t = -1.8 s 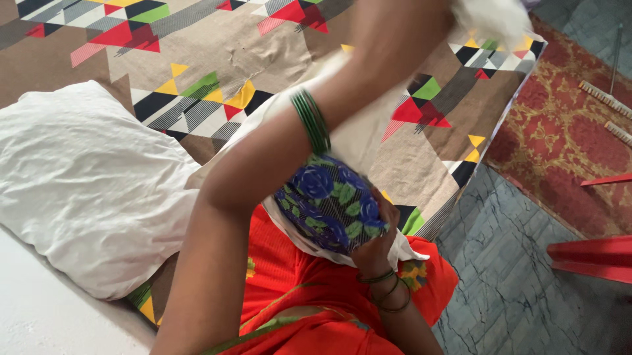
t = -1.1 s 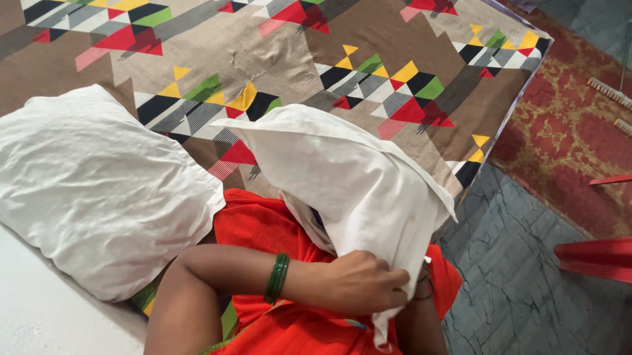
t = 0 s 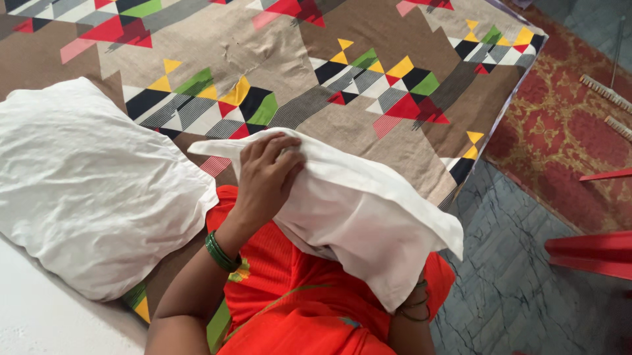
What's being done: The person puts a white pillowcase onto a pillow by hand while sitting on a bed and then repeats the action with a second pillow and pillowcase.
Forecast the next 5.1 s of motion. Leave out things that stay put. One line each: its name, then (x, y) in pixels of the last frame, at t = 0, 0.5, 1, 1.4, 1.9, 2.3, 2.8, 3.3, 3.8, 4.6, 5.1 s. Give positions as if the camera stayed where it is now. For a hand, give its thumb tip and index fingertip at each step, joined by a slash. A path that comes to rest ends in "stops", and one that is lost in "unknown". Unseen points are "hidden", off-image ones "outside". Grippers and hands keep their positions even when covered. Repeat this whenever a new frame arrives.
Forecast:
white pillowcase: (351, 205) (360, 220) (347, 216) (346, 220) (331, 223) (372, 207) (351, 173) (346, 171) (345, 169) (357, 179) (353, 171)
blue floral pillow: hidden hidden hidden hidden hidden hidden (337, 147) (337, 146) (337, 144) (338, 150) (324, 111)
left hand: (303, 166)/(302, 152) (307, 169)/(303, 162) (294, 154)/(300, 148) (294, 149)/(290, 150) (301, 167)/(291, 164) (303, 158)/(294, 164) (271, 144)/(260, 141) (303, 182)/(291, 173) (318, 195)/(311, 173) (349, 211)/(347, 186) (297, 121)/(295, 124)
right hand: (393, 244)/(418, 222) (436, 248)/(457, 229) (435, 252)/(441, 252) (457, 262)/(453, 267) (391, 249)/(402, 237) (429, 214)/(448, 204) (426, 176)/(453, 165) (405, 220)/(412, 216) (394, 207)/(407, 204) (414, 239)/(422, 235) (410, 237)/(421, 235)

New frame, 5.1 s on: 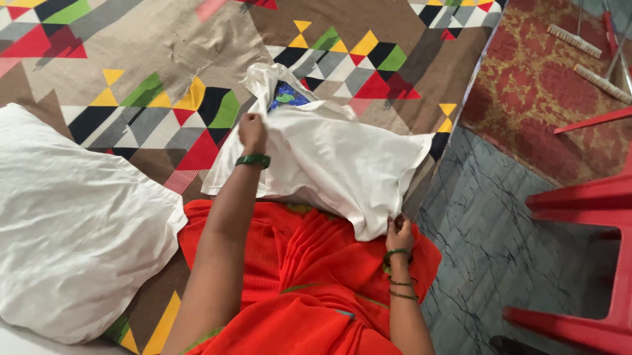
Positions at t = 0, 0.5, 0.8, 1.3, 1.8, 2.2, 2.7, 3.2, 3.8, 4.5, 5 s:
white pillowcase: (326, 158) (320, 157) (324, 164) (323, 162) (322, 163) (324, 156) (325, 159) (327, 161) (327, 168) stops
left hand: (259, 113)/(259, 117) (275, 192)/(266, 180) (266, 202)/(257, 189) (265, 200)/(255, 191) (265, 166)/(253, 169) (272, 135)/(262, 138) (275, 110)/(274, 112) (284, 103)/(287, 92) (291, 190)/(279, 170) (299, 204)/(303, 187) (285, 204)/(289, 195)
right hand: (390, 216)/(401, 212) (381, 228)/(411, 208) (409, 242)/(432, 227) (347, 187)/(364, 163) (314, 188)/(329, 164) (325, 173)/(335, 158) (325, 174)/(333, 158) (326, 176)/(334, 159) (326, 181)/(335, 164) (310, 179)/(315, 172) (309, 151)/(309, 139)

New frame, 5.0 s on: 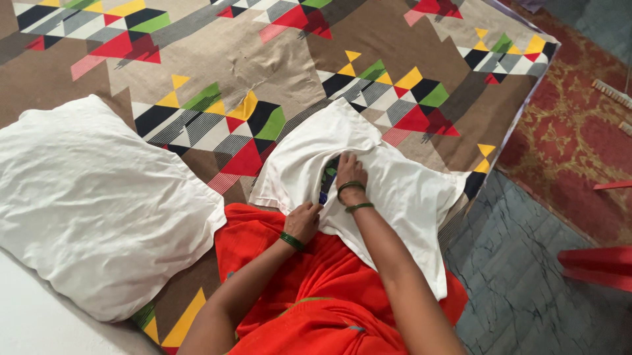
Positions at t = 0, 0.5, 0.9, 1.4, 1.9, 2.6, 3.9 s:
left hand: (317, 216)/(322, 209) (320, 224)/(321, 218) (320, 220)/(314, 219) (312, 212)/(302, 211) (298, 203)/(290, 197) (281, 177)/(280, 181) (278, 169)/(272, 186)
right hand: (344, 168)/(346, 157) (414, 179)/(418, 178) (435, 189)/(433, 191) (406, 110)/(403, 109) (392, 186)/(390, 184) (419, 241)/(449, 242) (404, 226)/(401, 229)

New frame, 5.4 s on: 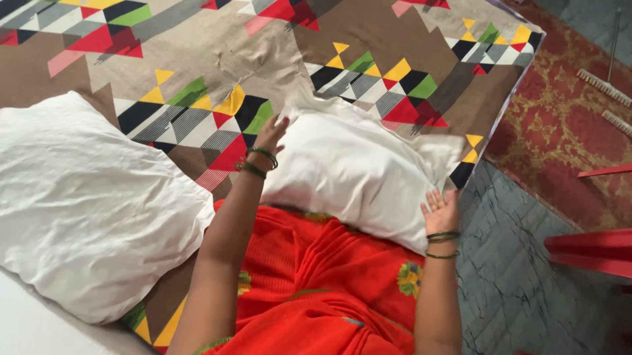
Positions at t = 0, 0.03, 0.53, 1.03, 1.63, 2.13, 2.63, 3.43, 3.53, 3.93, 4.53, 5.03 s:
white pillowcase: (355, 173) (358, 165) (358, 166) (354, 167) (358, 167) (350, 163) (355, 160) (356, 163) (362, 162) (464, 94) (328, 200) (328, 211)
blue floral pillow: hidden hidden hidden hidden hidden hidden hidden hidden hidden (328, 114) (309, 214) (323, 215)
left hand: (284, 120)/(280, 120) (284, 126)/(280, 128) (265, 170)/(260, 172) (256, 165)/(242, 157) (323, 178)/(308, 171) (355, 158)/(340, 148) (292, 185)/(268, 182) (286, 154)/(274, 163) (293, 129)/(284, 135) (384, 160)/(385, 108) (314, 298)/(317, 289) (320, 222)/(317, 203)
right hand: (452, 190)/(440, 186) (448, 190)/(438, 188) (424, 217)/(441, 225) (421, 232)/(425, 229) (414, 224)/(396, 224) (419, 219)/(411, 214) (436, 226)/(430, 222) (411, 208)/(404, 204) (410, 208)/(402, 206) (423, 204)/(398, 199) (418, 221)/(411, 215) (349, 222)/(356, 200)

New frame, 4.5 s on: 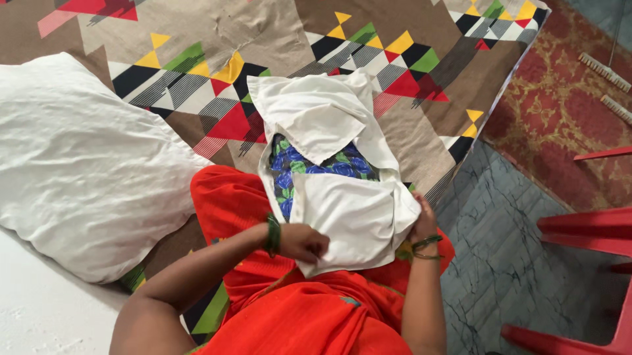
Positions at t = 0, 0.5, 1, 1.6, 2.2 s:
blue floral pillow: (318, 168) (335, 162) (335, 162) (335, 162) hidden
left hand: (314, 264)/(317, 257) (323, 192)/(320, 173) (331, 171)/(323, 156) (302, 169)/(303, 167) (283, 170)/(285, 169)
right hand: (418, 198)/(412, 192) (351, 194)/(358, 173) (341, 209)/(347, 211) (343, 180)/(363, 155) (397, 175)/(397, 173)

